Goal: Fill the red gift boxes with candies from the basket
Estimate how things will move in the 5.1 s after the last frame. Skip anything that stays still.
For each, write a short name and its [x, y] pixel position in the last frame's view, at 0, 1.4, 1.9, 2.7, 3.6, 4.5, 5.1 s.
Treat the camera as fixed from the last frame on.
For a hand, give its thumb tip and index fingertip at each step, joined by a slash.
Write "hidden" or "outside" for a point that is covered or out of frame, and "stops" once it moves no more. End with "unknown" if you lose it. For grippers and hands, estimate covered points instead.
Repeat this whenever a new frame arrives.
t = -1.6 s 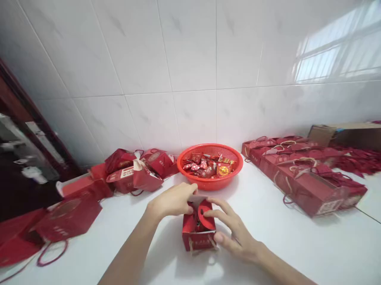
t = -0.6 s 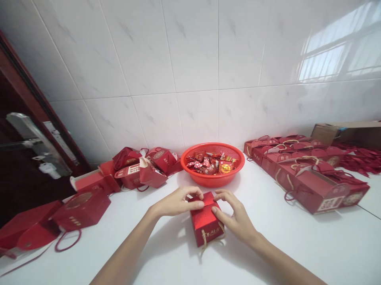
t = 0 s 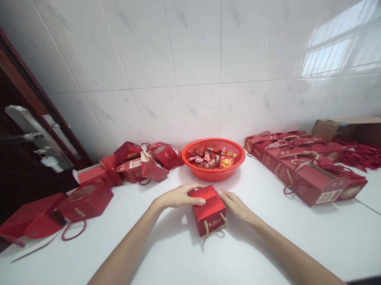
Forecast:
red gift box with tan rope handles: [209, 211] [206, 211] [205, 212] [209, 218] [215, 212] [216, 214] [214, 211]
left hand: [207, 202]/[208, 190] [201, 196]/[212, 190] [203, 196]/[201, 195] [196, 196]/[186, 200] [200, 202]/[205, 195] [213, 201]/[216, 179] [206, 192]/[205, 187]
right hand: [217, 191]/[212, 201] [219, 199]/[210, 204] [208, 199]/[196, 193] [209, 190]/[217, 189] [227, 184]/[223, 182] [223, 195]/[215, 179] [227, 223]/[230, 208]

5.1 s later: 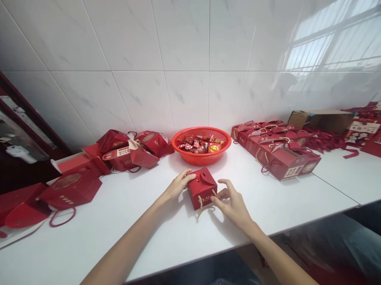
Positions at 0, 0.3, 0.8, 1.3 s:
red gift box with tan rope handles: [202, 188] [200, 191] [212, 195] [217, 191]
left hand: [195, 173]/[194, 170] [194, 177]/[190, 159] [199, 167]/[210, 151] [215, 163]/[220, 151]
right hand: [213, 196]/[216, 184] [223, 186]/[223, 174] [210, 166]/[209, 151] [215, 165]/[213, 154]

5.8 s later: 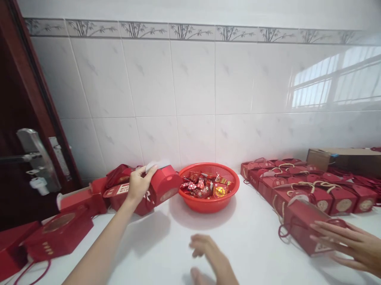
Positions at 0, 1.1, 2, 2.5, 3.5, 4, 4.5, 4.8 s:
red gift box with dark red rope handles: [164, 184] [190, 256] [188, 260] [188, 257] [194, 248] [201, 236] [198, 237] [198, 237]
left hand: [158, 165]/[158, 166] [197, 226]/[206, 218] [197, 233]/[207, 221] [178, 222]/[195, 216] [189, 272]/[192, 211] [198, 239]/[191, 206] [197, 196]/[197, 200] [201, 205]/[203, 180]
right hand: [193, 274]/[189, 248] [199, 255]/[191, 235] [192, 272]/[192, 230] [202, 269]/[204, 230] [213, 245]/[210, 226] [220, 200]/[217, 200] [216, 197]/[215, 187] [213, 185]/[215, 182]

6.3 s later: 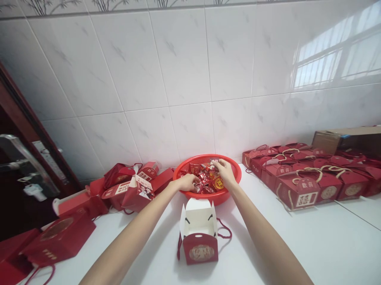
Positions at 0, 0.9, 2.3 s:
left hand: [196, 192]/[201, 187] [201, 175]/[198, 167] [210, 163]/[210, 162]
right hand: [211, 160]/[213, 164] [214, 167]/[216, 165] [215, 160]/[216, 161]

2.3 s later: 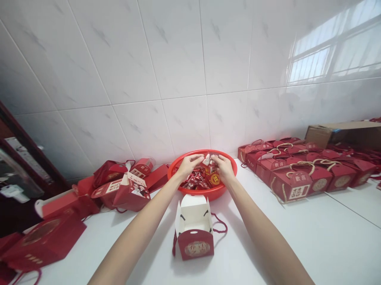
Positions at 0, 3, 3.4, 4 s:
handful of red and gold wrapped candies: [213, 173] [225, 162] [222, 161] [218, 161]
left hand: [205, 159]/[205, 157] [213, 181]/[217, 178] [203, 159]/[203, 166] [201, 158]/[205, 163]
right hand: [210, 156]/[211, 157] [227, 154]/[229, 156] unknown

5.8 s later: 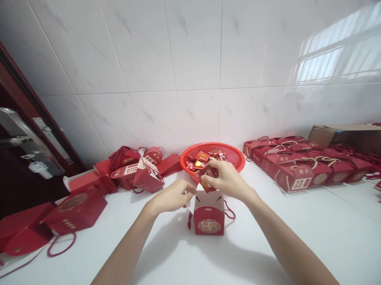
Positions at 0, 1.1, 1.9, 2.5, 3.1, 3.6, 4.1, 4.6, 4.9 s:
red gift box with dark red rope handles: [208, 213] [207, 221] [211, 218] [210, 216] [211, 213] [210, 216] [209, 217] [209, 217] [214, 217]
handful of red and gold wrapped candies: [208, 178] [210, 214] [208, 213] [208, 213] hidden hidden hidden hidden hidden
left hand: [194, 196]/[198, 199] [201, 234]/[207, 201] [206, 232]/[216, 195] [209, 234]/[215, 188] [218, 227]/[220, 208] [215, 214]/[213, 197] [212, 207]/[207, 199] [211, 207]/[206, 203] [215, 207]/[209, 204]
right hand: [206, 177]/[209, 182] [212, 200]/[200, 207] [223, 214]/[214, 203] [220, 216]/[215, 206] [220, 214]/[215, 204] [223, 211]/[217, 206] [228, 203]/[228, 203] [224, 199]/[231, 217] [229, 199]/[227, 200]

